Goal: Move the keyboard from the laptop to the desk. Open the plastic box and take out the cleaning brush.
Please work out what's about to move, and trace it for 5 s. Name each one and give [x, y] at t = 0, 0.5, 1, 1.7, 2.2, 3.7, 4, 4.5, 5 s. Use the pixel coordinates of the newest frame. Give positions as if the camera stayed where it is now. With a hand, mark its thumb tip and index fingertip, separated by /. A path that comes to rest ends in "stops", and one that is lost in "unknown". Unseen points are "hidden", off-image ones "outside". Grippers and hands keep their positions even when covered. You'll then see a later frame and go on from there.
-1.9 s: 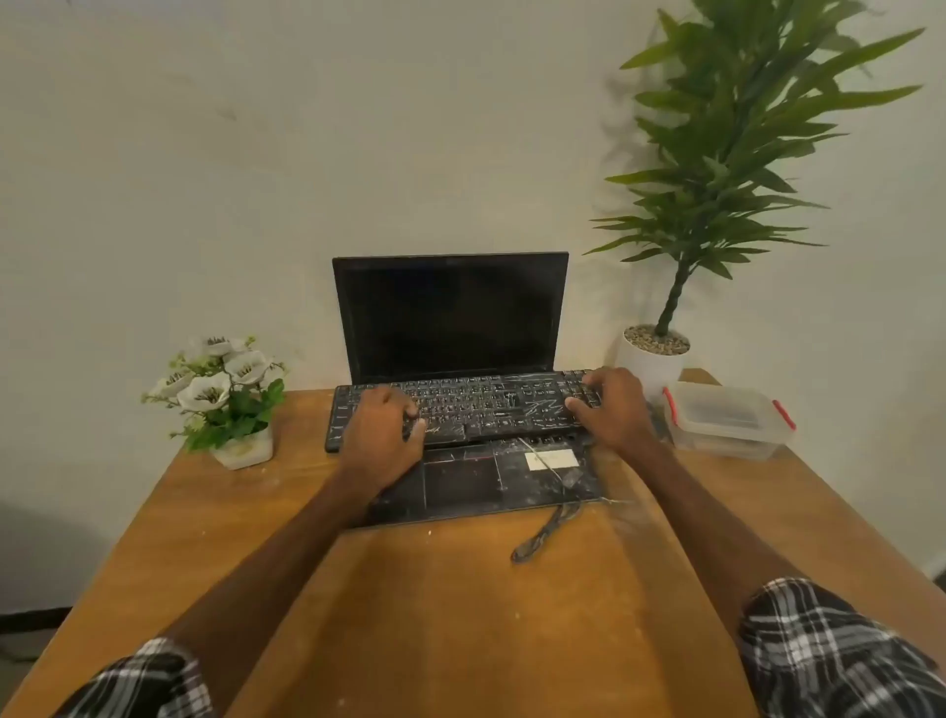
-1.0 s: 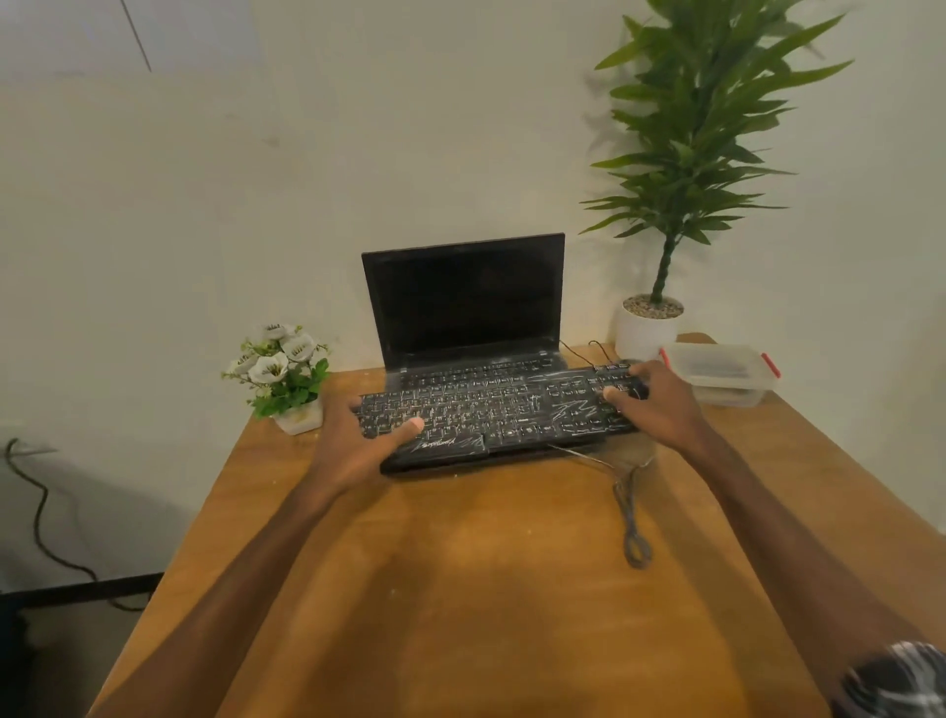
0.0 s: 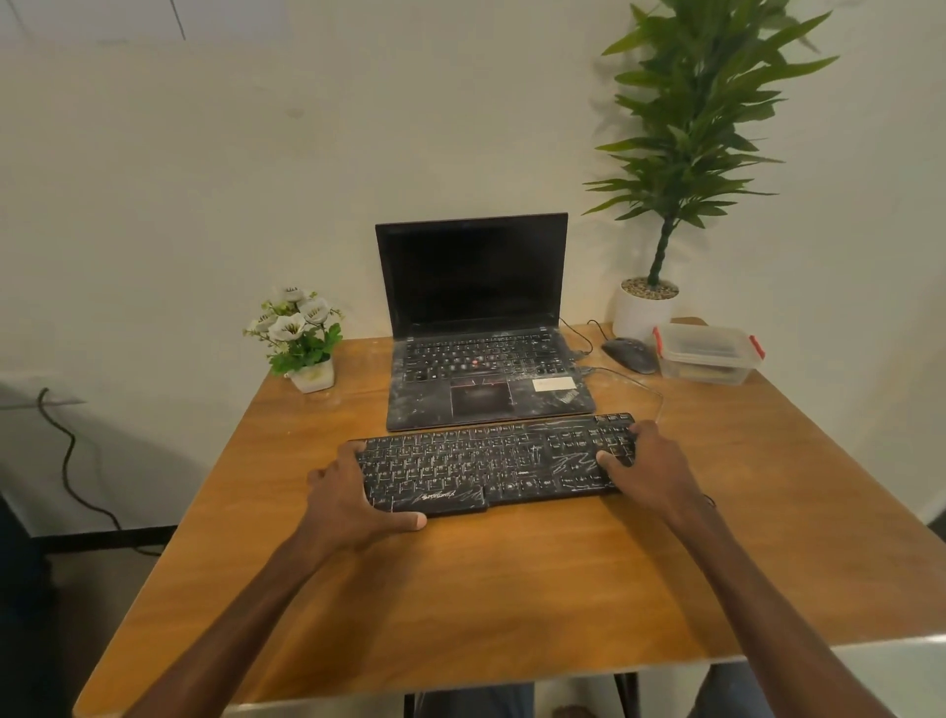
clear plastic box with red clips: [708, 360] [708, 360] [708, 360] [708, 360] [702, 354] [757, 425] [768, 425] [779, 421] [776, 428]
clear plastic lid: [709, 345] [709, 345] [709, 345] [709, 345] [703, 344] [739, 415] [742, 414] [746, 414] [752, 405]
left hand: [432, 519]/[364, 446] [432, 507]/[362, 438] [453, 503]/[392, 436] [639, 388]/[630, 360] [680, 369]/[663, 346] [676, 422]/[665, 436] [686, 425]/[683, 427] [683, 422]/[685, 428] [698, 422]/[686, 397]
right hand: [601, 455]/[631, 435] [591, 445]/[625, 437] [606, 438]/[631, 428] [736, 373]/[766, 367] [747, 356]/[752, 367] [826, 420]/[807, 426] [827, 413]/[802, 430] [850, 420]/[834, 424] [842, 427]/[826, 418]

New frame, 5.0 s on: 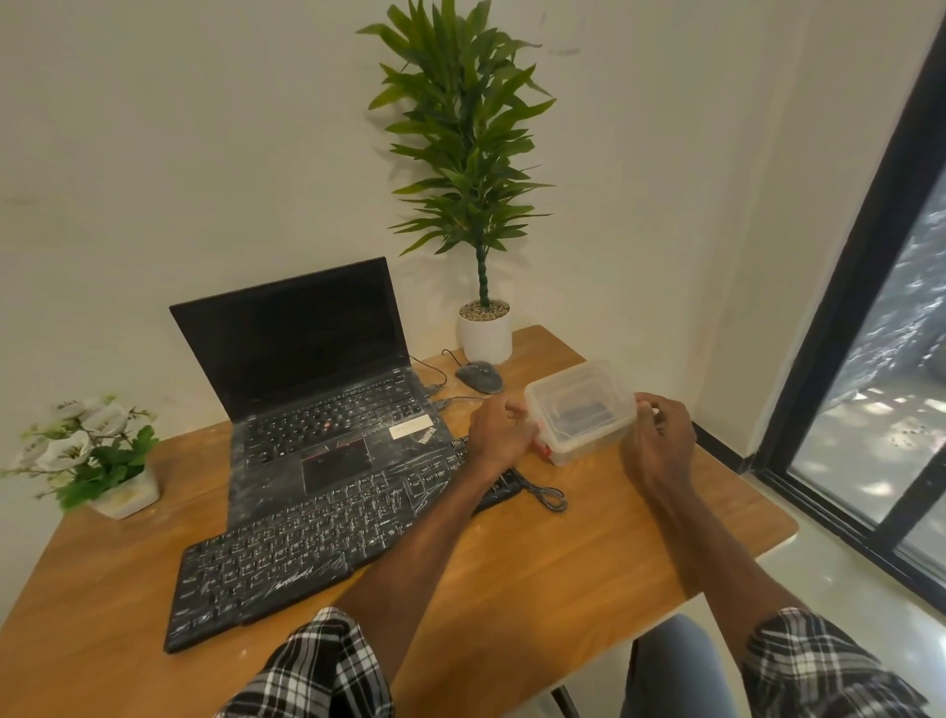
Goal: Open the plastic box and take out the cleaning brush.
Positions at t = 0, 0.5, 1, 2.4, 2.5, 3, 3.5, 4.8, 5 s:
clear plastic lid: [581, 401] [632, 463] [617, 478] stops
black cleaning brush: [579, 417] [579, 417] [579, 417] [548, 394] [537, 399] [523, 430] [500, 447] [362, 472] [374, 475]
left hand: [539, 431]/[526, 409] [570, 491]/[572, 479] [568, 500]/[576, 491] [535, 409]/[528, 419] [527, 398]/[531, 417] [504, 429]/[511, 432] [489, 448]/[492, 443] [327, 494]/[329, 483] [337, 505]/[342, 497]
right hand: [647, 404]/[635, 398] [712, 437]/[692, 417] [627, 468]/[635, 464] [540, 420]/[545, 388] [526, 427]/[532, 394] [518, 417]/[508, 424] [482, 429]/[488, 452] [330, 497]/[355, 457] [346, 501]/[366, 467]

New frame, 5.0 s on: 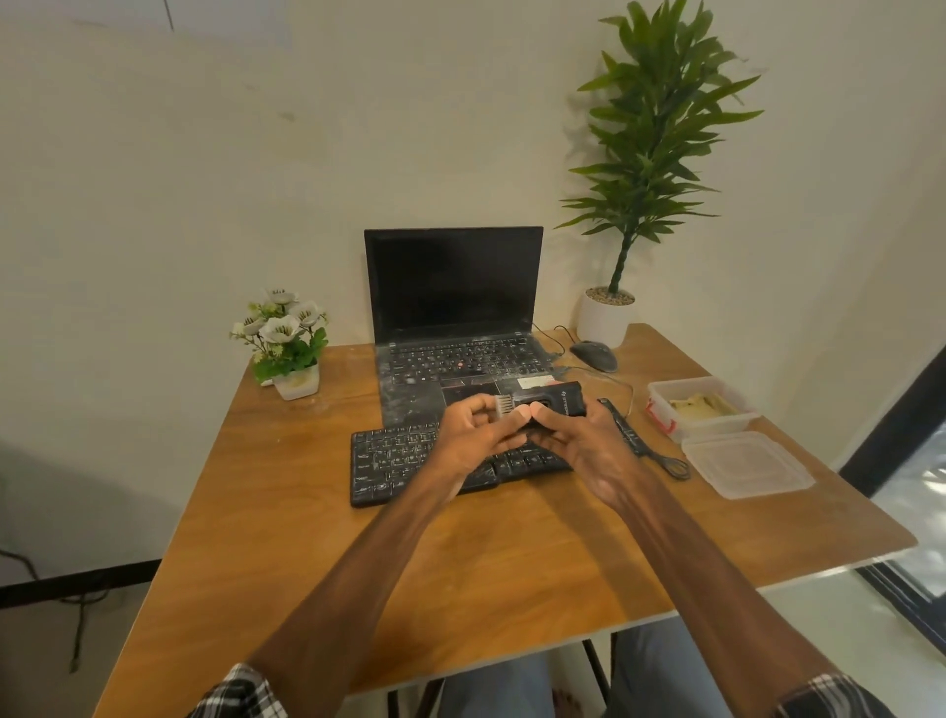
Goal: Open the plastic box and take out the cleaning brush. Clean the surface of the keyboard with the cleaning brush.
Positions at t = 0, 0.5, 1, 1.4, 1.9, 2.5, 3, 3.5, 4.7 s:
black external keyboard: [492, 459] [492, 459] [502, 455] [518, 472] [516, 463] stops
black cleaning brush: [542, 403] [562, 389] [530, 369] [517, 379] [432, 393] [374, 411] [401, 409] [395, 414] [389, 412]
left hand: [524, 415]/[516, 414] [534, 431]/[487, 385] [532, 486]/[502, 406] [551, 501]/[514, 416] [401, 519]/[380, 416] [388, 532]/[352, 396] [386, 524]/[356, 402] [385, 528]/[355, 402] [383, 527]/[367, 413]
right hand: [534, 413]/[539, 394] [547, 400]/[569, 372] [519, 375]/[541, 347] [504, 389]/[525, 358] [421, 409]/[423, 373] [366, 427]/[363, 393] [402, 429]/[385, 394] [396, 435]/[381, 402] [388, 435]/[376, 392]

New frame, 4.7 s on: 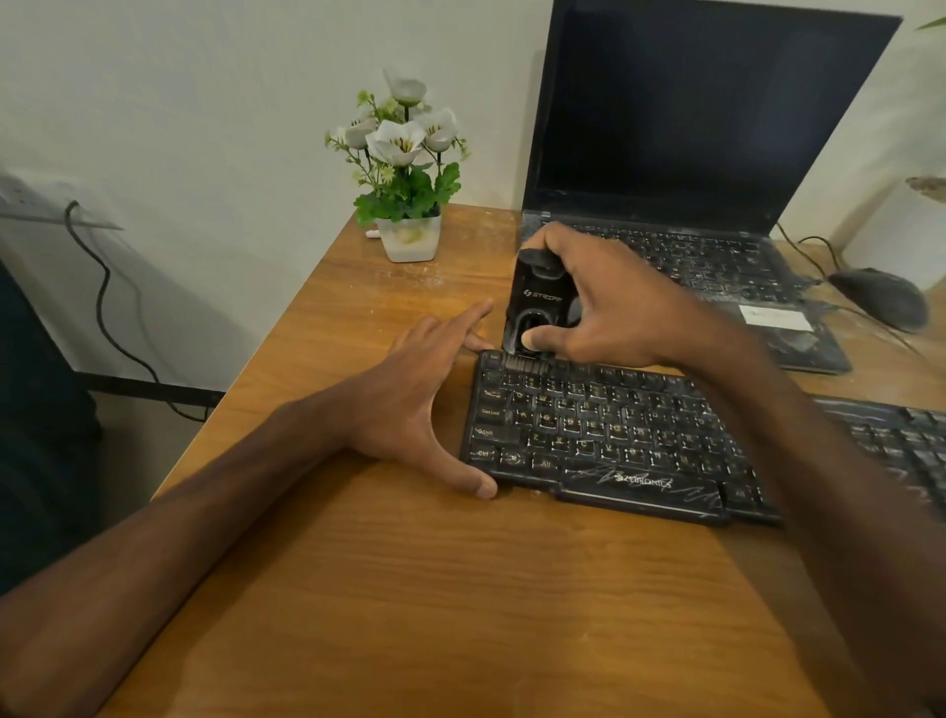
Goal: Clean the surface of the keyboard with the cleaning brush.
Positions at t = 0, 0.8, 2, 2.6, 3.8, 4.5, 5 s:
black cleaning brush: [537, 306] [538, 301] [537, 303] [576, 302] [611, 310] [651, 317] [589, 324]
left hand: [490, 490]/[498, 301] [489, 486]/[502, 311] [492, 491]/[494, 290] [488, 492]/[506, 309] [490, 489]/[511, 322] stops
right hand: [525, 344]/[522, 270] [530, 333]/[512, 248] [530, 333]/[514, 257] [567, 333]/[553, 255] [604, 344]/[581, 263] [639, 350]/[636, 270] [582, 354]/[567, 275]

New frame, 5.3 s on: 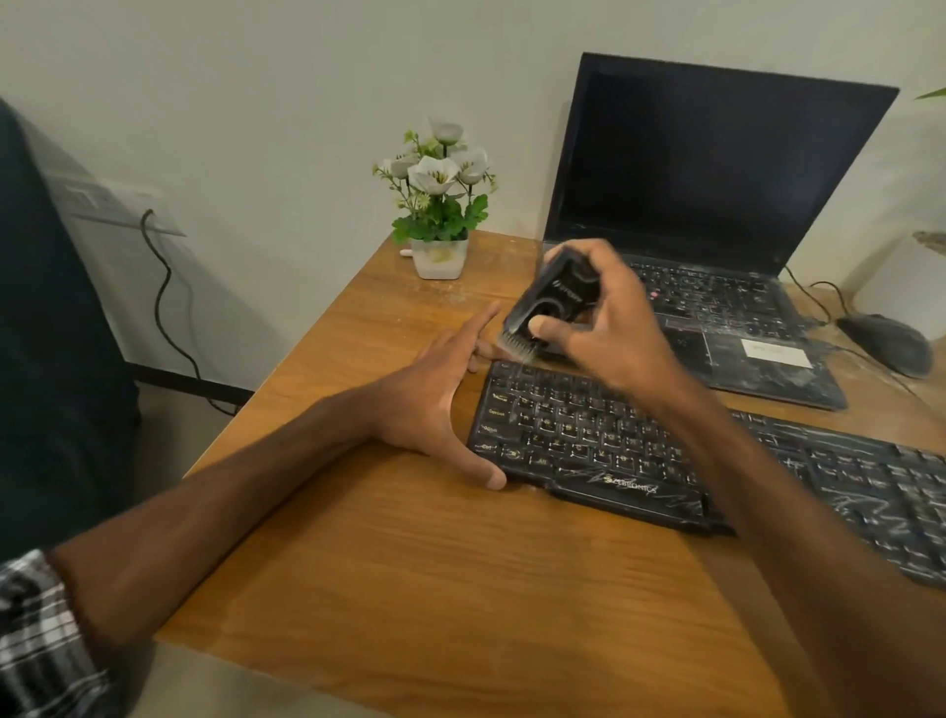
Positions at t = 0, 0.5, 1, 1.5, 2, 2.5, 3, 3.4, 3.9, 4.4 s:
black cleaning brush: [550, 302] [540, 304] [585, 314] [653, 340] [668, 350] [731, 344] [698, 361] [714, 331] [750, 375] [743, 367]
left hand: [501, 479]/[506, 303] [502, 481]/[507, 304] [501, 484]/[512, 311] [497, 487]/[521, 342] [637, 527]/[650, 324] [633, 527]/[644, 334] [631, 525]/[638, 334] [629, 524]/[639, 336] [624, 525]/[638, 340] [694, 542]/[698, 342]
right hand: [534, 326]/[549, 257] [530, 335]/[532, 264] [573, 340]/[575, 271] [638, 368]/[641, 299] [649, 377]/[655, 310] [707, 378]/[712, 308] [681, 387]/[686, 319] [689, 355]/[716, 285] [735, 401]/[735, 332] [727, 394]/[739, 324]

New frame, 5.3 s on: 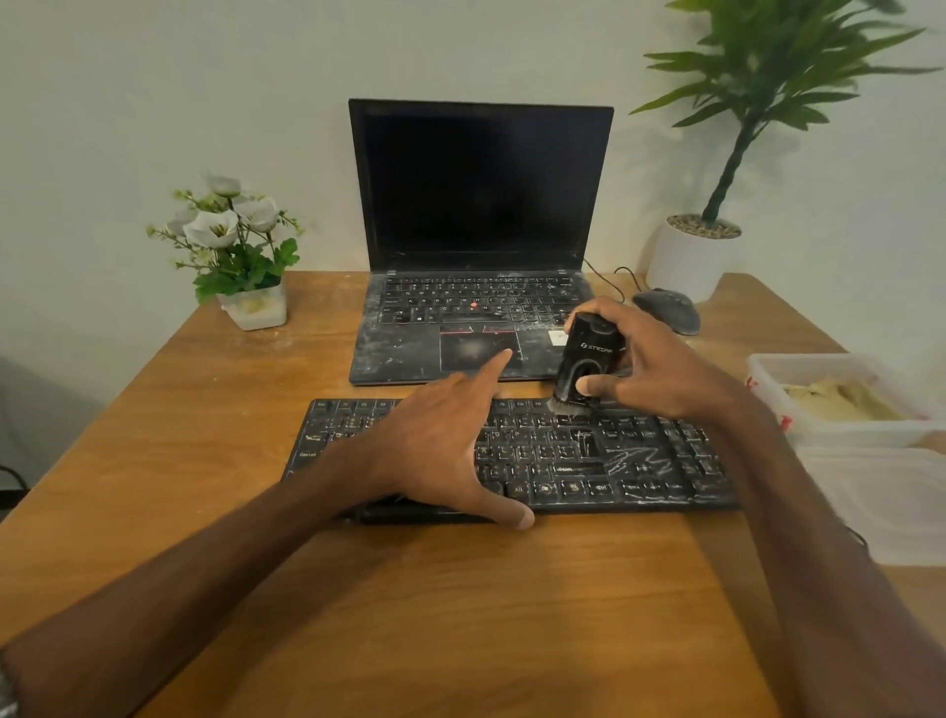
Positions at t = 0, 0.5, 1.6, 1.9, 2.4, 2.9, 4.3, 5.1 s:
black cleaning brush: [587, 361] [585, 354] [657, 336] [672, 350] [703, 335] [688, 365] [722, 358] [733, 345]
left hand: [536, 527]/[517, 351] [593, 526]/[565, 319] [583, 522]/[565, 338] [582, 524]/[567, 340] [581, 526]/[567, 347] [581, 527]/[567, 352] stops
right hand: [577, 387]/[571, 325] [576, 382]/[572, 319] [644, 369]/[647, 305] [658, 378]/[658, 312] [688, 365]/[702, 299] [681, 396]/[676, 334] [714, 386]/[717, 324] [723, 381]/[736, 314]

